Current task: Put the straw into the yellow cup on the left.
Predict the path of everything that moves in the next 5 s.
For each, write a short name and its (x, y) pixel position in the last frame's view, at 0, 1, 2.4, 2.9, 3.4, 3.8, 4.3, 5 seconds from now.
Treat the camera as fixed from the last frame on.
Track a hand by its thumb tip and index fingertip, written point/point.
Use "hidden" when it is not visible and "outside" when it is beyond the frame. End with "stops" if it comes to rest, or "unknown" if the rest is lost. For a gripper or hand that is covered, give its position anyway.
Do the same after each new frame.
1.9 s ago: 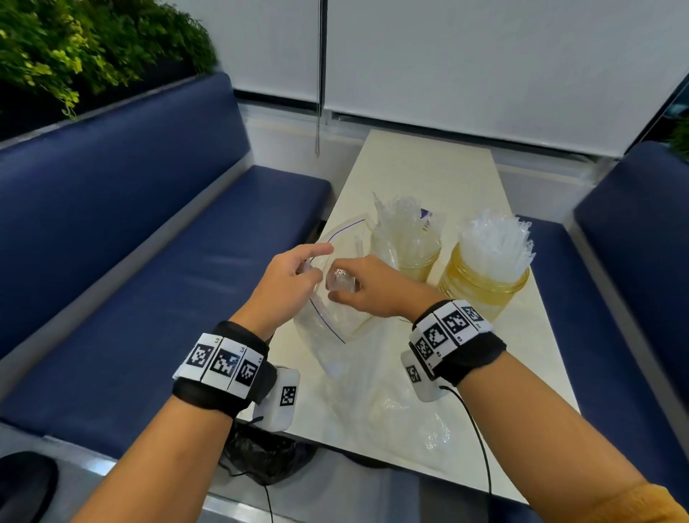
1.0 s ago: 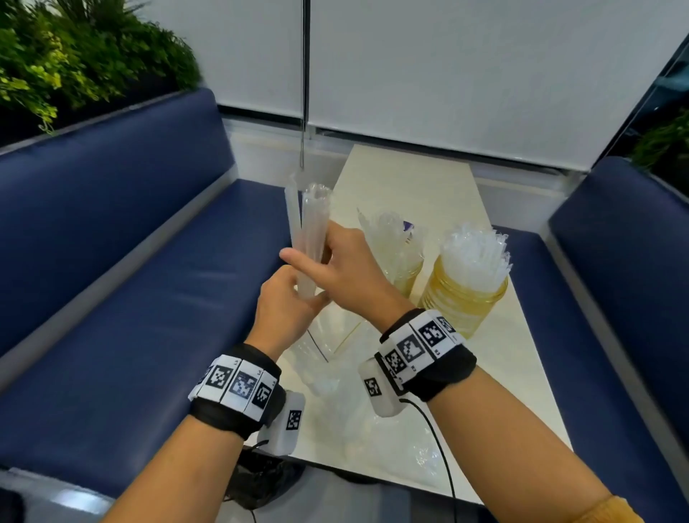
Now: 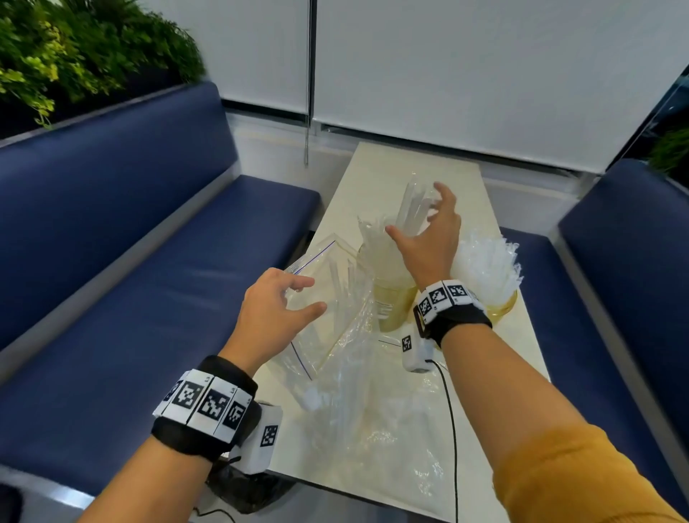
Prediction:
clear zip bag: (336, 334) (340, 337) (338, 364) (349, 400) (356, 397) (354, 360) (355, 355) (361, 352)
bunch of clear wrapped straws: hidden hidden (313, 346) (306, 275) (332, 232) (454, 149) (419, 230) (418, 216)
left hand: (326, 299)/(315, 277) (304, 305)/(320, 274) (285, 303)/(314, 269) (350, 320)/(323, 275) (352, 312)/(326, 285) (319, 308)/(329, 272) (316, 305)/(331, 274) (329, 296)/(338, 270)
right hand: (388, 224)/(431, 189) (368, 232)/(369, 212) (302, 351)/(294, 328) (288, 264)/(294, 255) (306, 220)/(315, 244) (444, 121)/(448, 150) (407, 208)/(424, 222) (402, 202)/(425, 155)

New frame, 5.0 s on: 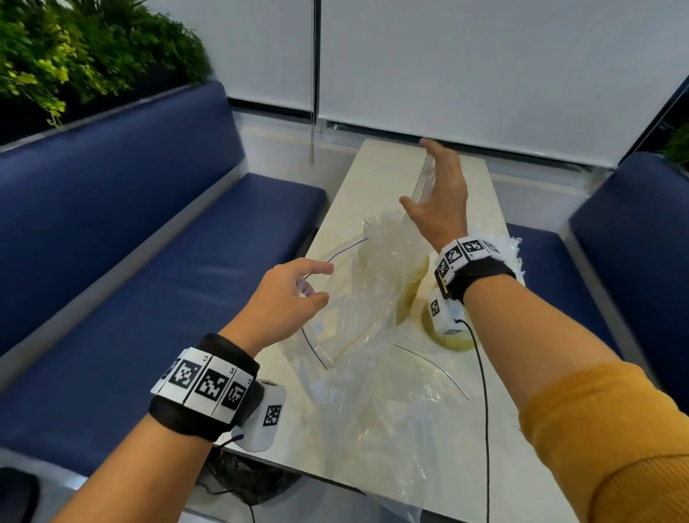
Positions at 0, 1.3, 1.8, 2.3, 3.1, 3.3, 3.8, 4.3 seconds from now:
clear zip bag: (357, 345) (352, 347) (351, 353) (344, 363) (339, 390) (346, 393) (344, 389) (335, 361)
bunch of clear wrapped straws: hidden hidden hidden hidden hidden (327, 293) (315, 282) (407, 149)
left hand: (326, 290)/(335, 264) (311, 294)/(328, 268) (305, 303)/(331, 268) (310, 300)/(343, 268) (360, 335)/(340, 279) (372, 328)/(348, 286) (346, 304)/(338, 303) (324, 304)/(312, 283)
right hand: (401, 197)/(424, 148) (386, 180)/(392, 155) (380, 188)/(383, 196) (332, 336)/(325, 318) (344, 320)/(334, 302) (328, 294)/(318, 279) (285, 239)/(309, 253) (409, 71)/(422, 91)

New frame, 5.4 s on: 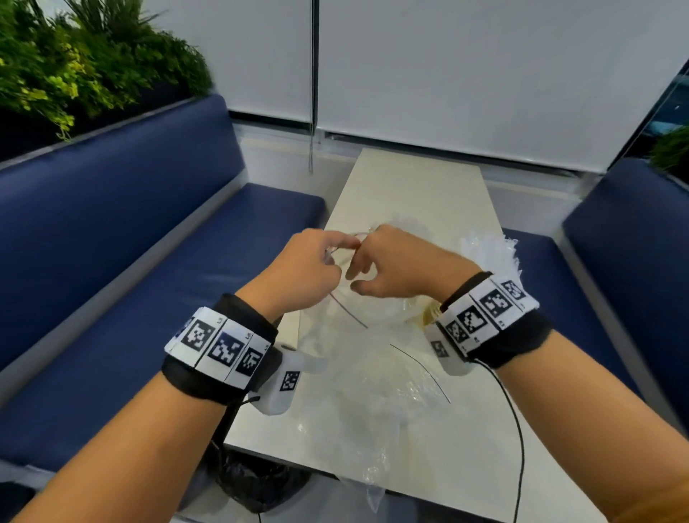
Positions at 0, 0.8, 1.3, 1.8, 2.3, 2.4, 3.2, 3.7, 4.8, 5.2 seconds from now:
clear zip bag: (355, 340) (371, 403) (379, 398) (390, 393) (382, 389) (381, 389) (377, 364) (378, 358) (385, 384) (392, 386)
bunch of clear wrapped straws: hidden hidden hidden (387, 311) (374, 288) (371, 284) (418, 189) (401, 230) hidden hidden
left hand: (327, 263)/(364, 242) (364, 345)/(396, 309) (393, 373)/(389, 306) (397, 311)/(376, 316) (381, 301)/(366, 313) (377, 295)/(364, 312) (379, 315)/(370, 297) (372, 302)/(371, 291) (374, 324)/(388, 293) (385, 332)/(388, 294)
right hand: (355, 284)/(351, 282) (362, 371)/(375, 345) (374, 351)/(375, 335) (373, 305)/(381, 288) (357, 252)/(367, 247) (352, 257)/(364, 252) (418, 140)/(427, 158) (396, 197)/(415, 157) (371, 349)/(376, 332) (376, 338)/(387, 335)

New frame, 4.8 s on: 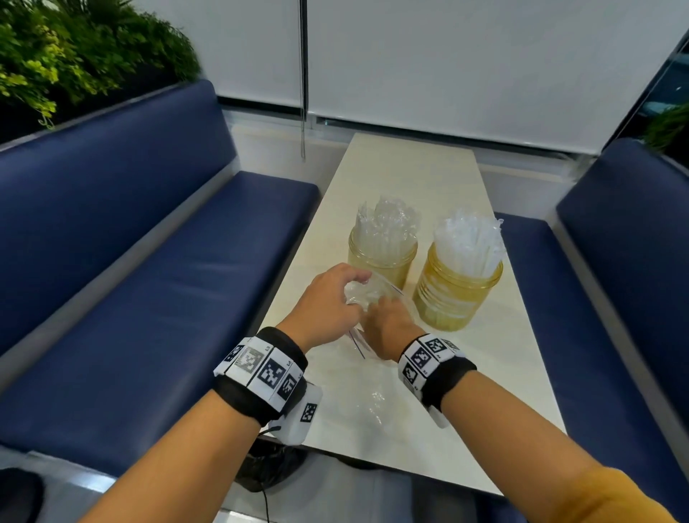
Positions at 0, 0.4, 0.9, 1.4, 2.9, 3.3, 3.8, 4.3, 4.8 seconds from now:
clear zip bag: (368, 361) (375, 363) (381, 365) (374, 362) (347, 329) (353, 329) (365, 352) (367, 360) (374, 361)
bunch of clear wrapped straws: hidden hidden hidden (351, 269) (385, 204) hidden hidden hidden hidden
left hand: (357, 303)/(371, 273) (367, 310)/(371, 274) (395, 313)/(380, 292) (356, 280)/(347, 296) (344, 285)/(340, 272) (331, 285)/(342, 263) (344, 313)/(359, 266) (361, 321)/(368, 273) (372, 299)/(357, 294)
right hand: (357, 329)/(363, 313) (362, 318)/(374, 315) (360, 275)/(382, 269) (327, 233)/(337, 231) (377, 188)/(395, 151) (373, 211)/(376, 204) (344, 328)/(343, 310) (360, 350)/(354, 331) (364, 295)/(365, 262)

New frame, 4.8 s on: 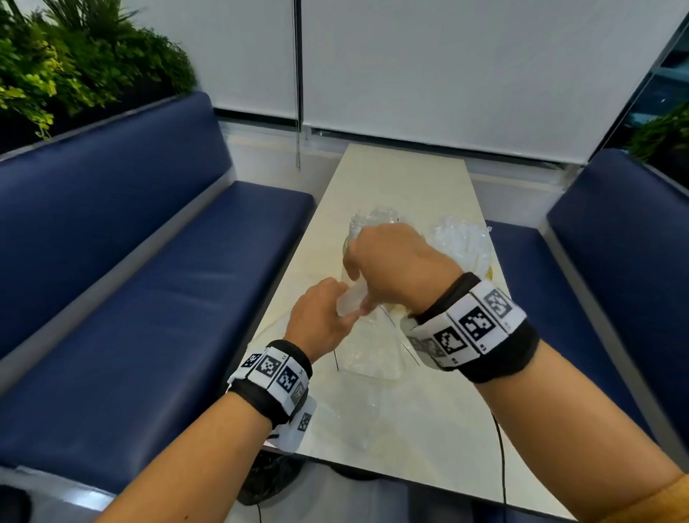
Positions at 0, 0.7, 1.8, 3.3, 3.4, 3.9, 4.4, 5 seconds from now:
clear zip bag: (366, 367) (356, 366) (345, 320) (343, 321) (342, 322) (343, 341) (336, 341) (337, 329)
bunch of clear wrapped straws: (351, 299) (328, 254) (381, 181) hidden hidden hidden hidden hidden
single clear wrapped straw: hidden hidden hidden hidden hidden hidden (326, 297) (413, 139)
left hand: (364, 305)/(349, 301) (350, 278)/(339, 275) (307, 291)/(318, 247) (289, 288)/(324, 249) (289, 289)/(324, 248) (299, 297)/(338, 249) (283, 312)/(332, 268) (281, 308)/(323, 258)
right hand: (355, 301)/(356, 269) (304, 235)/(320, 238) (378, 155)/(384, 155) (363, 232)/(364, 211) (359, 220)/(362, 206) (324, 318)/(308, 302) (328, 298)/(323, 303) (424, 79)/(420, 114)

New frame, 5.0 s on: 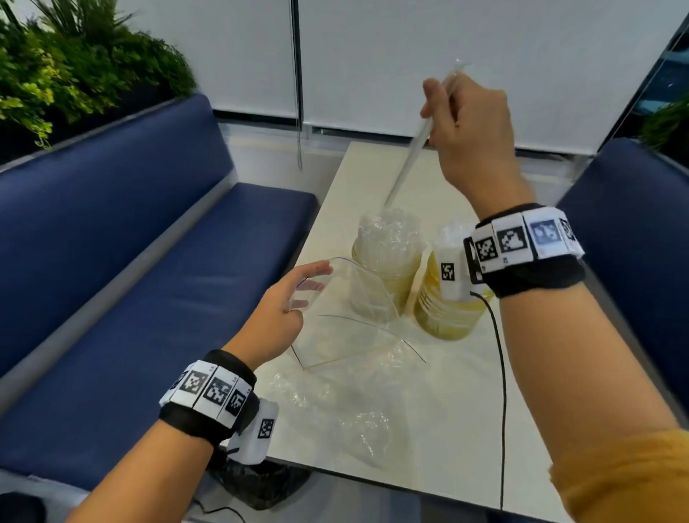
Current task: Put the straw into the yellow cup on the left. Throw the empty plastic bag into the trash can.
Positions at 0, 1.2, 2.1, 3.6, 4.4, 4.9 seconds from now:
clear zip bag: (344, 340) (374, 337) (352, 392) (376, 338) (358, 372) (343, 353)
clear zip bag: (344, 390) (344, 390) (336, 380) (366, 328) (356, 370) (341, 351)
left hand: (287, 318)/(328, 266) (370, 307)/(396, 261) (342, 405)/(329, 365) (328, 337)/(322, 298) (326, 341)/(323, 293) (311, 311)/(312, 298)
right hand: (431, 75)/(426, 113) (408, 273)/(402, 262) (377, 403)/(382, 354) (444, 348)/(431, 323) (448, 403)/(425, 345) (406, 382)/(424, 383)

